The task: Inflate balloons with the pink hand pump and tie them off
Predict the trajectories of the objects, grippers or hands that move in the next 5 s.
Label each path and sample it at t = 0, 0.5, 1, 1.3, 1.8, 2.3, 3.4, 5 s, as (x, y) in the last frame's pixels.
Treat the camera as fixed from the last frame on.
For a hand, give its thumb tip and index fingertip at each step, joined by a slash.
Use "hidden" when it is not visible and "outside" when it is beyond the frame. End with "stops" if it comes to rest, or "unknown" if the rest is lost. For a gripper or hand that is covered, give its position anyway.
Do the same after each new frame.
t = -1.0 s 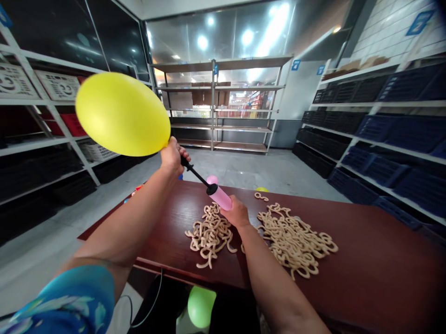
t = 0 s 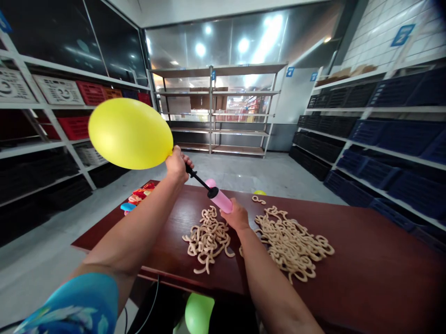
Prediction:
yellow balloon: (130, 134) (155, 139) (132, 132) (164, 155) (111, 119) (159, 148) (125, 137) hidden
pink hand pump: (218, 198) (216, 197) (215, 197) (214, 198) (213, 197) (212, 199) (209, 198) (246, 221)
left hand: (179, 143)/(179, 156) (193, 153)/(193, 165) (182, 146)/(183, 159) (197, 166)/(197, 175) (170, 137)/(170, 151) (193, 163)/(192, 173) (177, 153)/(176, 164) unknown
right hand: (223, 210)/(228, 203) (221, 208)/(227, 201) (221, 211)/(226, 204) (220, 211)/(225, 205) (220, 210)/(224, 204) (219, 211)/(224, 205) (218, 211)/(222, 204) (249, 223)/(246, 211)

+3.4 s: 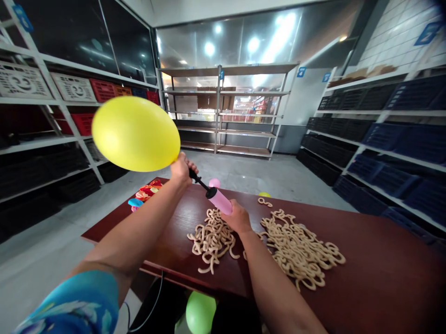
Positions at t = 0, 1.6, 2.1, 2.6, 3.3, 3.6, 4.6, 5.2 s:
yellow balloon: (136, 134) hidden (206, 170) (241, 176) (217, 166) (201, 169) (215, 177) (225, 179)
pink hand pump: (216, 198) (254, 224) (244, 226) stops
short beige cord: hidden hidden hidden hidden (212, 211) (210, 210) (218, 196) (225, 194)
right hand: (223, 212)/(228, 205) (254, 226)/(252, 213) (205, 208)/(210, 197) (220, 198)/(215, 199) (210, 213)/(215, 213) (211, 212)/(213, 214) (222, 197)/(223, 197) (235, 187)/(238, 185)

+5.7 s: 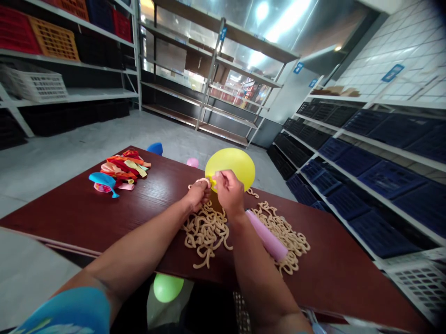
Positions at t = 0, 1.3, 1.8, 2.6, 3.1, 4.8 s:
yellow balloon: (231, 167) (228, 166) (224, 166) (218, 165) (217, 159) (208, 166)
short beige cord: (203, 180) (206, 186) (211, 187) (215, 189) (216, 188) (221, 192)
left hand: (211, 184)/(208, 187) (206, 180)/(205, 190) (209, 185)/(208, 194) (218, 186)/(215, 198) (217, 185)/(213, 194) (221, 193)/(212, 203)
right hand: (219, 174)/(216, 175) (210, 190)/(211, 193) (216, 190)/(211, 188) (218, 187)/(220, 191) (219, 187)/(219, 188) unknown

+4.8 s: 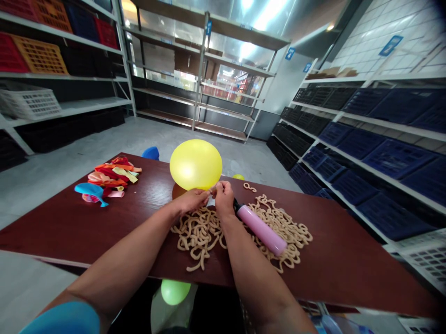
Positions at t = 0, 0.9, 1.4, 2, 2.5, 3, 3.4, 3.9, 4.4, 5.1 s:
yellow balloon: (196, 165) (206, 146) hidden hidden hidden hidden hidden hidden hidden hidden
pink hand pump: (257, 226) (257, 226) (257, 226) (257, 226) (257, 226) (257, 226) (257, 226) (249, 219) (221, 218) (199, 198)
orange balloon: hidden hidden hidden (111, 152) (183, 187) (206, 189) (197, 190) (181, 182) (178, 180) (157, 182)
short beige cord: (212, 190) (199, 169) hidden hidden hidden hidden hidden hidden hidden hidden
left hand: (211, 191)/(204, 202) (198, 170)/(192, 167) (141, 167)/(139, 167) (123, 155)/(117, 154) (192, 182)/(189, 180) (191, 176)/(198, 196) (188, 176)/(204, 191) (181, 174)/(181, 171) (182, 177)/(178, 170) (172, 169)/(173, 173)

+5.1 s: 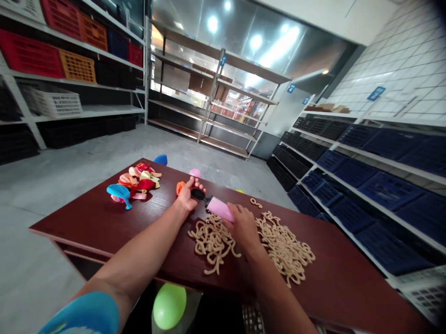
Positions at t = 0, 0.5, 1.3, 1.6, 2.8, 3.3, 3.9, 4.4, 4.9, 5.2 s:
pink hand pump: (217, 207) (213, 204) (230, 193) (230, 194) (235, 194) (233, 194) (237, 192) (232, 195) (234, 192) (231, 194)
orange balloon: (180, 188) (174, 188) (186, 74) (210, 137) (215, 102) (212, 111) (199, 51) (209, 141) (201, 55) (203, 130)
left hand: (194, 178)/(195, 182) (183, 169)/(186, 186) (205, 109)/(200, 123) (230, 149)/(225, 162) (235, 129)/(227, 143) (234, 136)/(226, 151) (235, 100)/(224, 116) (236, 151)/(230, 165) (229, 102)/(218, 118) (232, 147)/(227, 160)
right hand: (224, 219)/(227, 204) (216, 217)/(224, 198) (226, 209)/(233, 202) stops

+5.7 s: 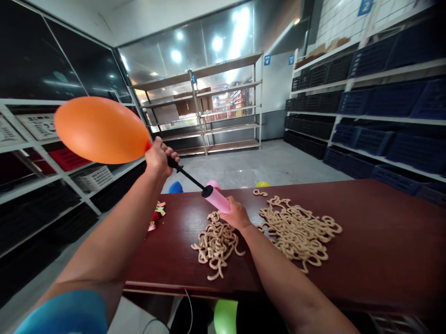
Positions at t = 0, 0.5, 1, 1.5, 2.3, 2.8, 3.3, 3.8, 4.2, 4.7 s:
orange balloon: (102, 130) (158, 166) (123, 138) (146, 151) (154, 165) (112, 128) (148, 154) (146, 153) (137, 147) (145, 151)
left hand: (163, 137)/(163, 152) (191, 165)/(191, 178) (167, 145)/(167, 158) (179, 157)/(180, 170) (189, 167)/(189, 178) (164, 142)/(165, 155) (183, 161)/(184, 174) (182, 158)/(183, 170) (178, 156)/(178, 168) (184, 160)/(185, 172)

